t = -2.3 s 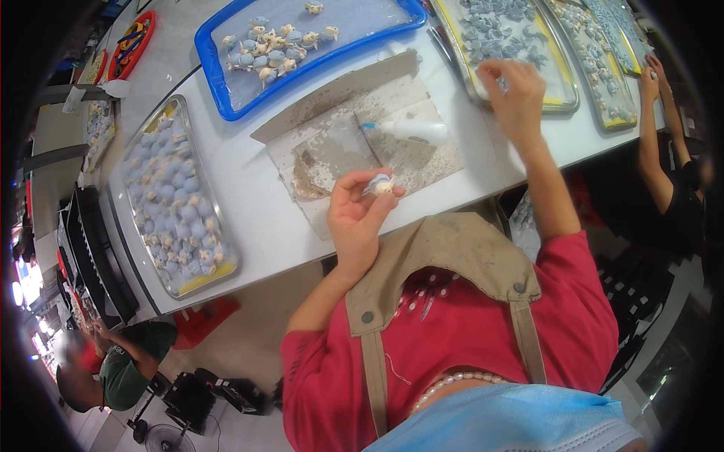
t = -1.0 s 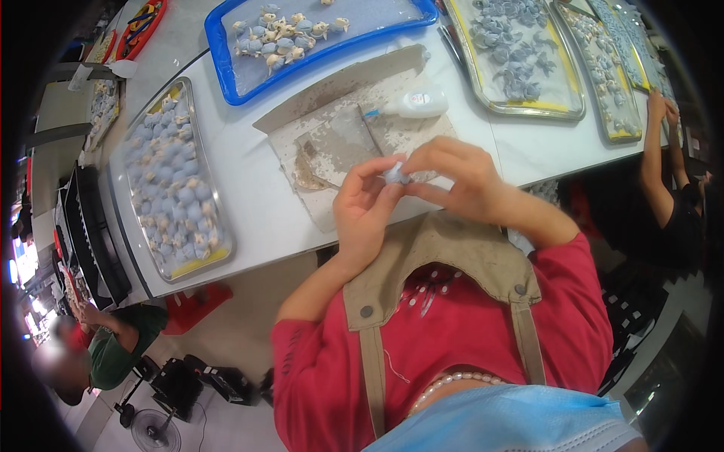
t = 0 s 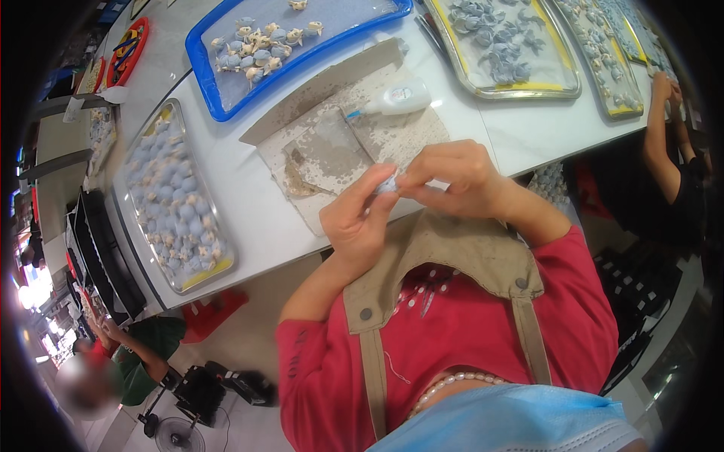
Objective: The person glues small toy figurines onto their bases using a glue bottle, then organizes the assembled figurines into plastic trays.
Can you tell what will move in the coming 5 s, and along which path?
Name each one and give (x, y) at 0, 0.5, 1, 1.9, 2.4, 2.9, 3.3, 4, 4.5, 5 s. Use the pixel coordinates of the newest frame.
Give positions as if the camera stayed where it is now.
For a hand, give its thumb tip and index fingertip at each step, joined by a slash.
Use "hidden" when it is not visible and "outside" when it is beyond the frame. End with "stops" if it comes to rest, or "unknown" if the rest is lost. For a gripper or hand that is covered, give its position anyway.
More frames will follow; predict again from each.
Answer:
white glue bottle with blue nozzle: (400, 98) (400, 98) (400, 98) (400, 98) (400, 98) (400, 98) (400, 98) (403, 110) (448, 123) (443, 184)
small cream and blue figurine: hidden hidden hidden hidden hidden hidden hidden (214, 91) (375, 175) (372, 180)
left hand: (390, 193)/(384, 169) (387, 186)/(380, 152) (386, 193)/(386, 167) (393, 207)/(395, 177) (380, 200)/(381, 169) (392, 199)/(394, 172) (183, 201)/(170, 190) (222, 89)/(220, 79) (383, 184)/(374, 156) (383, 192)/(370, 162)
right hand: (411, 188)/(410, 180) (404, 184)/(406, 170) (405, 192)/(406, 180) (400, 213)/(385, 167) (400, 201)/(370, 161) (401, 189)/(372, 150) (428, 97)/(418, 78) (405, 116)/(410, 86) (438, 132)/(446, 108) (430, 185)/(453, 163)

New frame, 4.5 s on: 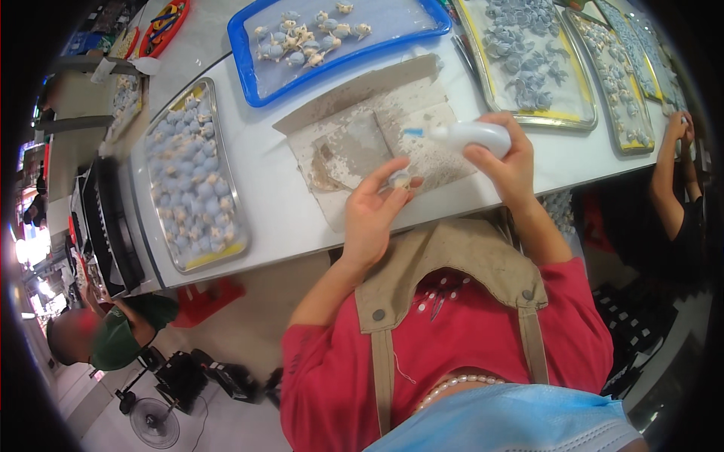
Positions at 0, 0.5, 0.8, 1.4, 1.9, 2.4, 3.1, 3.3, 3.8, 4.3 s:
white glue bottle with blue nozzle: (475, 138) (466, 191) (458, 191) (471, 180) (433, 128) (428, 116) stops
small cream and blue figurine: (399, 180) (397, 184) (395, 185) (400, 182) (397, 186) (406, 180) (413, 173) (411, 169) (408, 176) (414, 179)
small pale blue toy shell piece: hidden hidden hidden hidden hidden hidden (494, 113) (426, 172) (414, 174) (419, 178)
left hand: (407, 188)/(401, 162) (406, 196)/(396, 166) (405, 196)/(395, 166) (404, 190)/(399, 164) (394, 194)/(397, 168) (406, 190)/(406, 164) (422, 189)/(415, 157) (427, 188)/(414, 153) (420, 191)/(410, 156) (424, 191)/(417, 163)
right hand: (465, 146)/(474, 125) (453, 193)/(477, 174) (445, 194)/(470, 176) (452, 183)/(478, 168) (435, 129)/(447, 117) (524, 85)/(529, 81) (507, 114)/(512, 111) (446, 170)/(446, 166) (439, 182)/(431, 175) (440, 187)/(437, 182)

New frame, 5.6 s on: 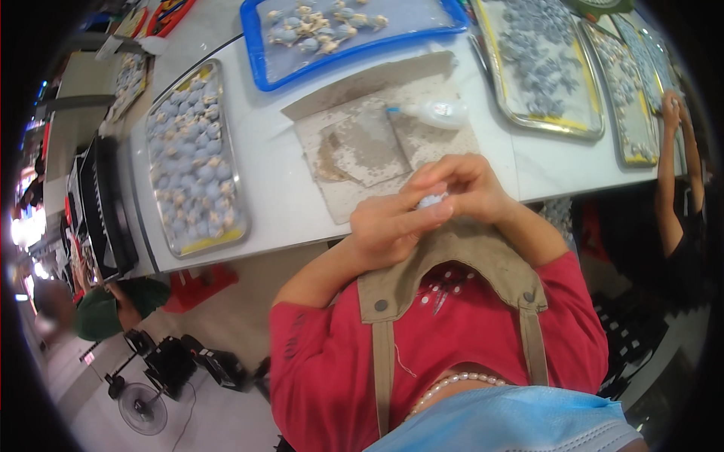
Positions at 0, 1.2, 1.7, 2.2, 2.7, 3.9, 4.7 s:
white glue bottle with blue nozzle: (438, 114) (438, 114) (438, 122) (488, 151) (470, 191) (468, 123) (452, 105)
small cream and blue figurine: hidden hidden (286, 44) (405, 171) (404, 180) (401, 179) (426, 176)
left hand: (432, 218)/(449, 204) (239, 75)/(237, 60) (287, 47)/(282, 31) (414, 182)/(408, 154) (414, 191)/(406, 163) (403, 187)/(399, 163) (430, 188)/(428, 162)
right hand: (437, 216)/(414, 183) (477, 116)/(474, 102) (437, 134)/(448, 109) (479, 156)/(497, 136) (450, 190)/(480, 176) (466, 119)/(476, 106) (538, 86)/(536, 78)

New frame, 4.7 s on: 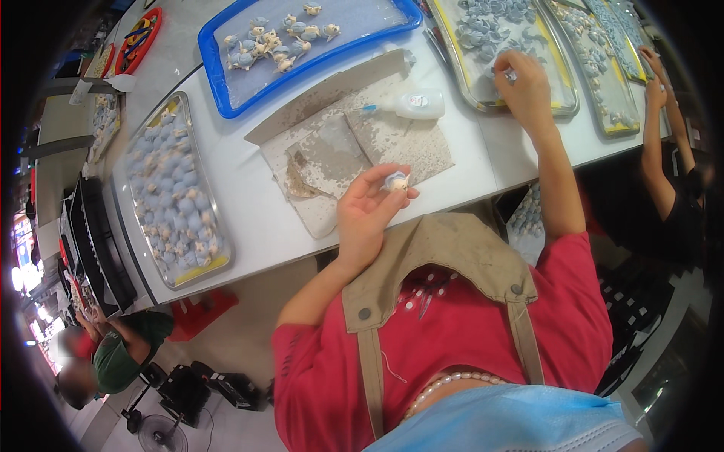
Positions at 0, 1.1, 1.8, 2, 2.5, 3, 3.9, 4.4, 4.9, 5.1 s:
white glue bottle with blue nozzle: (415, 105) (415, 105) (415, 105) (415, 105) (415, 105) (415, 105) (412, 105) (436, 114) (448, 188) (441, 193)
small cream and blue figurine: (396, 182) (390, 180) (390, 188) (396, 190) (405, 197) (401, 193) hidden hidden hidden hidden
small pale blue toy shell piece: (497, 71) (395, 176) (395, 186) (401, 188) (411, 194) (405, 191) hidden hidden hidden hidden
small cream and blue figurine: hidden hidden hidden hidden hidden hidden hidden (347, 163) (379, 184) (378, 185)
left hand: (400, 193)/(396, 167) (401, 190)/(395, 161) (398, 198)/(393, 171) (402, 199)/(397, 171) (415, 209)/(410, 178) (408, 199)/(406, 174) (247, 66)/(240, 49) (353, 175)/(345, 146) (388, 194)/(377, 167) (387, 195)/(374, 166)
right hand: (503, 71)/(499, 63) (414, 186)/(410, 176) (417, 185)/(409, 180) (420, 184)/(411, 170) (417, 209)/(387, 169) (410, 195)/(385, 167) (414, 108)/(420, 85) (427, 129)/(440, 107) (429, 192)/(455, 168) (422, 198)/(450, 176)

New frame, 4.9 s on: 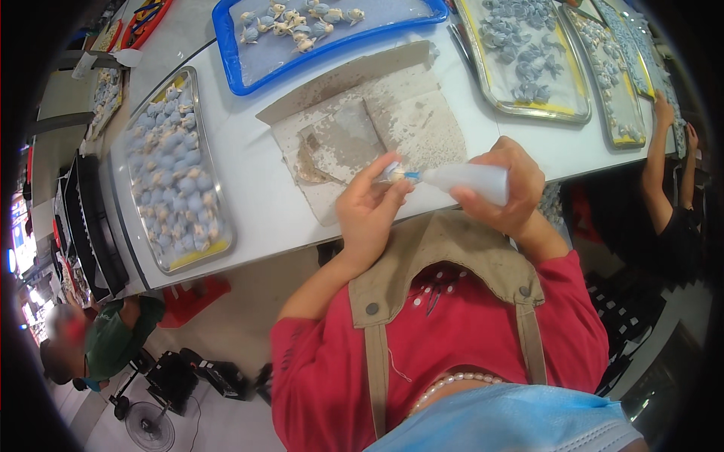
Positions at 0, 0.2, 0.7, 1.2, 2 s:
white glue bottle with blue nozzle: (471, 182) (464, 186) (472, 178) (478, 149) (438, 95)
left hand: (404, 184)/(394, 156) (404, 185)/(391, 154) (402, 184)/(395, 156) (390, 177)/(388, 152) (401, 172)/(399, 146)
right hand: (450, 185)/(478, 163) (444, 190)/(474, 170) (452, 178)/(481, 163) (462, 148)/(484, 129) (509, 57)/(524, 48)

